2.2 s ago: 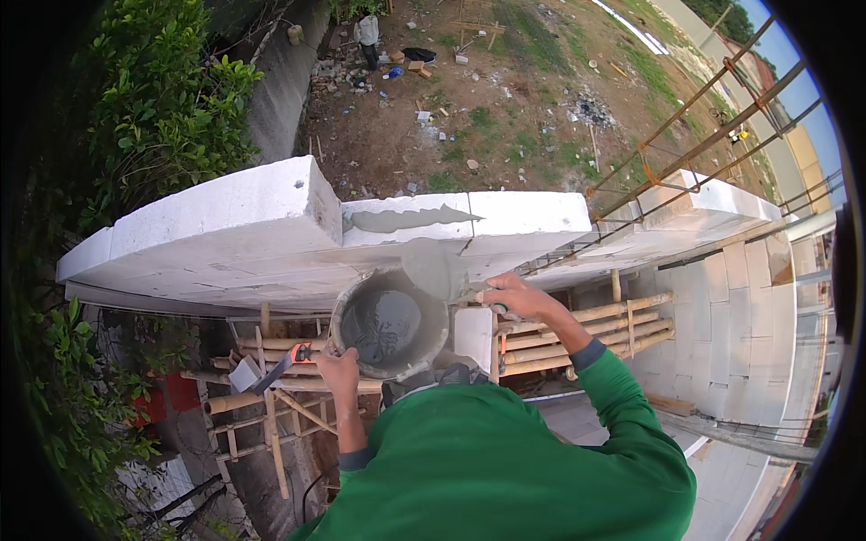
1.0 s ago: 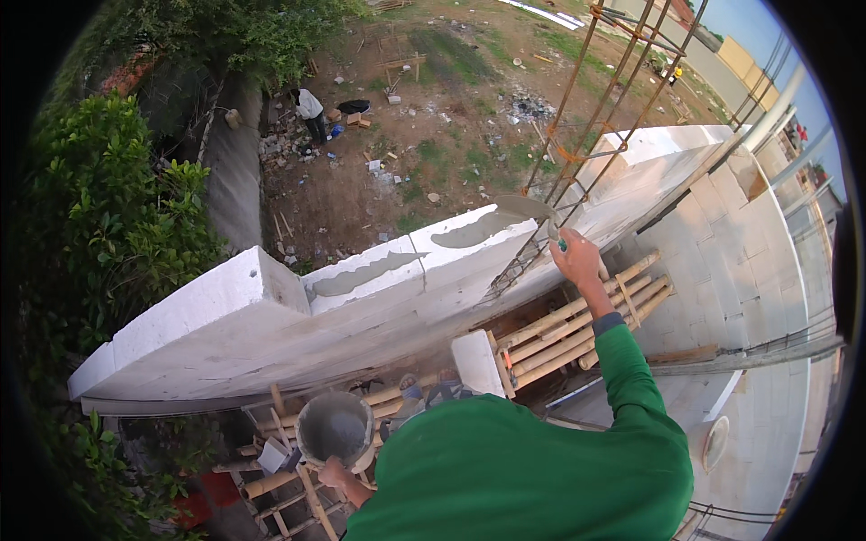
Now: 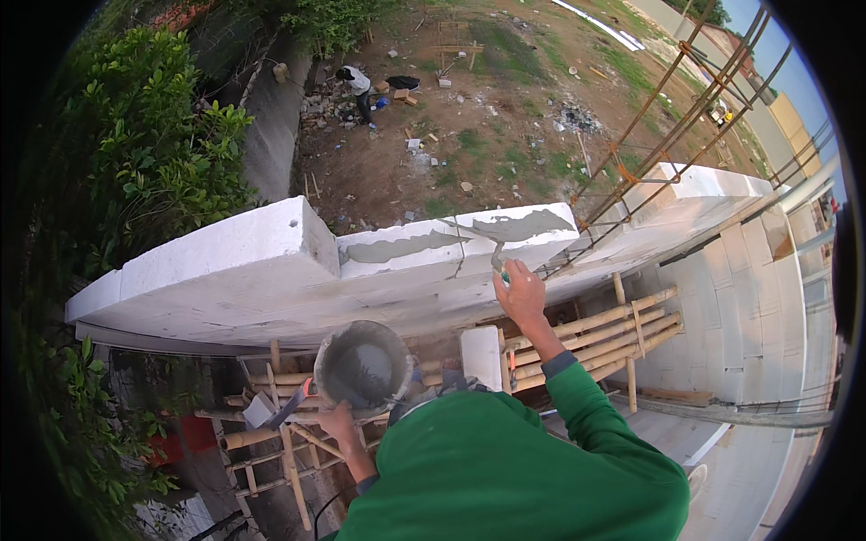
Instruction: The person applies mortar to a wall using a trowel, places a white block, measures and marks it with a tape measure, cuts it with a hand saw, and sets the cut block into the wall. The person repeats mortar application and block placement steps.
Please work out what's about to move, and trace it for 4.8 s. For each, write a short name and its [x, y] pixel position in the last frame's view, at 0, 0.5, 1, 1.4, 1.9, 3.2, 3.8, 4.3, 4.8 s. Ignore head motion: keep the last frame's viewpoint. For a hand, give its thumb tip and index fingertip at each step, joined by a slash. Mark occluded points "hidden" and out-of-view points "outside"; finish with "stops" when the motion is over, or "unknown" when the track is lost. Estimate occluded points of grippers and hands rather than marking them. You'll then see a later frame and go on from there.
grey mortar bucket: [364, 369] [371, 367] [365, 351] [358, 354] [345, 373] [354, 363] [336, 391] [332, 404] [356, 371]
trowel with green handle: [487, 243] [412, 310] [382, 366] [373, 359] [489, 219] [363, 362] [351, 266] [308, 273] [375, 355]
left hand: [345, 404]/[338, 399] [349, 402]/[339, 403] [344, 390]/[333, 391] [338, 397]/[330, 400] [326, 410]/[319, 409] [333, 403]/[324, 403] [321, 429]/[314, 428] [316, 434]/[311, 433] [330, 402]/[324, 397]
right hand: [498, 276]/[506, 268] [439, 329]/[444, 317] [387, 383]/[392, 366] [396, 367]/[413, 368] [511, 251]/[524, 244] [390, 371]/[408, 376] [330, 308]/[335, 312] [271, 325]/[293, 314] [387, 393]/[392, 376]

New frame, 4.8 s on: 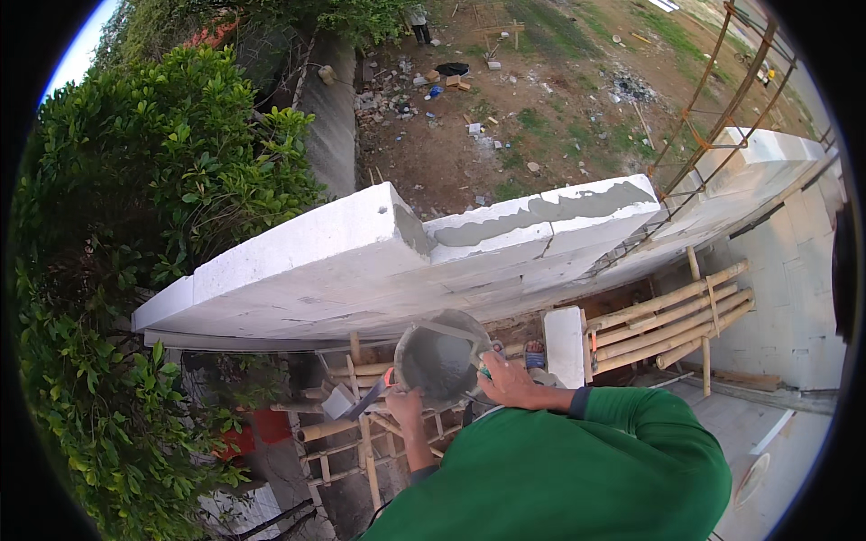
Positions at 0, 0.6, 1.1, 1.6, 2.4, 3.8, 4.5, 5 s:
grey mortar bucket: [442, 358] [512, 335] [584, 331] [633, 343] stops
trowel with green handle: [464, 341] [518, 346] [586, 332] [619, 346] [622, 355] stops
white concrete block: [566, 346] [566, 346] [566, 346] [566, 346] [566, 346] [585, 355] [596, 343] [599, 346]
left hand: [417, 391]/[411, 387] [472, 347]/[467, 347] [540, 324]/[540, 330] [503, 357]/[501, 355] [533, 330]/[530, 327] [565, 307]/[556, 310] [554, 345]/[573, 342] [545, 360]/[565, 351]
right hand: [478, 379]/[482, 361] [475, 374]/[481, 364] [590, 339]/[583, 349] [628, 344]/[624, 346] [577, 386]/[574, 390] [565, 413]/[564, 417] [559, 383]/[578, 373] [567, 405]/[584, 384]

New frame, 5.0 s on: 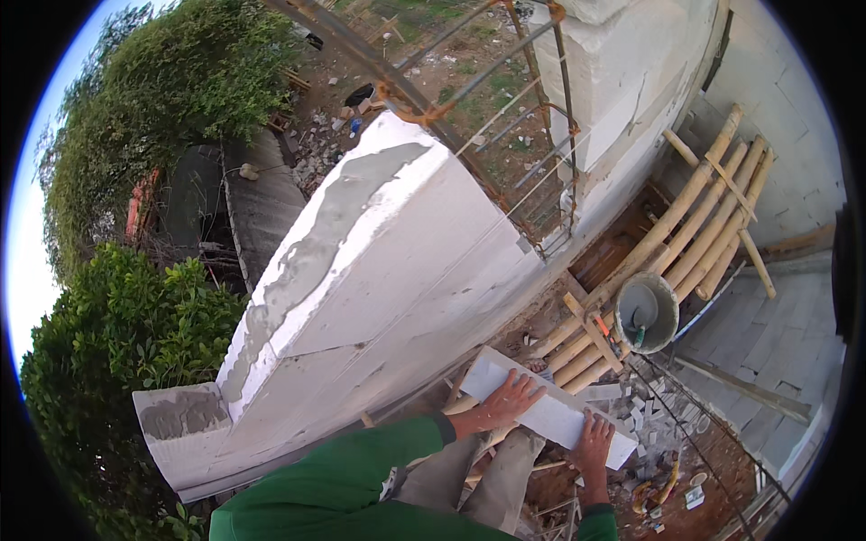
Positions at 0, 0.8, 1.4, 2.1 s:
white concrete block: [548, 407] [238, 457] [196, 374] [207, 332]
left hand: [517, 408]/[540, 386] [264, 509]/[194, 422] [206, 445]/[162, 348] [192, 398]/[160, 308]
right hand: [576, 443]/[590, 410] outside/[175, 411] [227, 399]/[123, 288] [212, 267]/[141, 224]

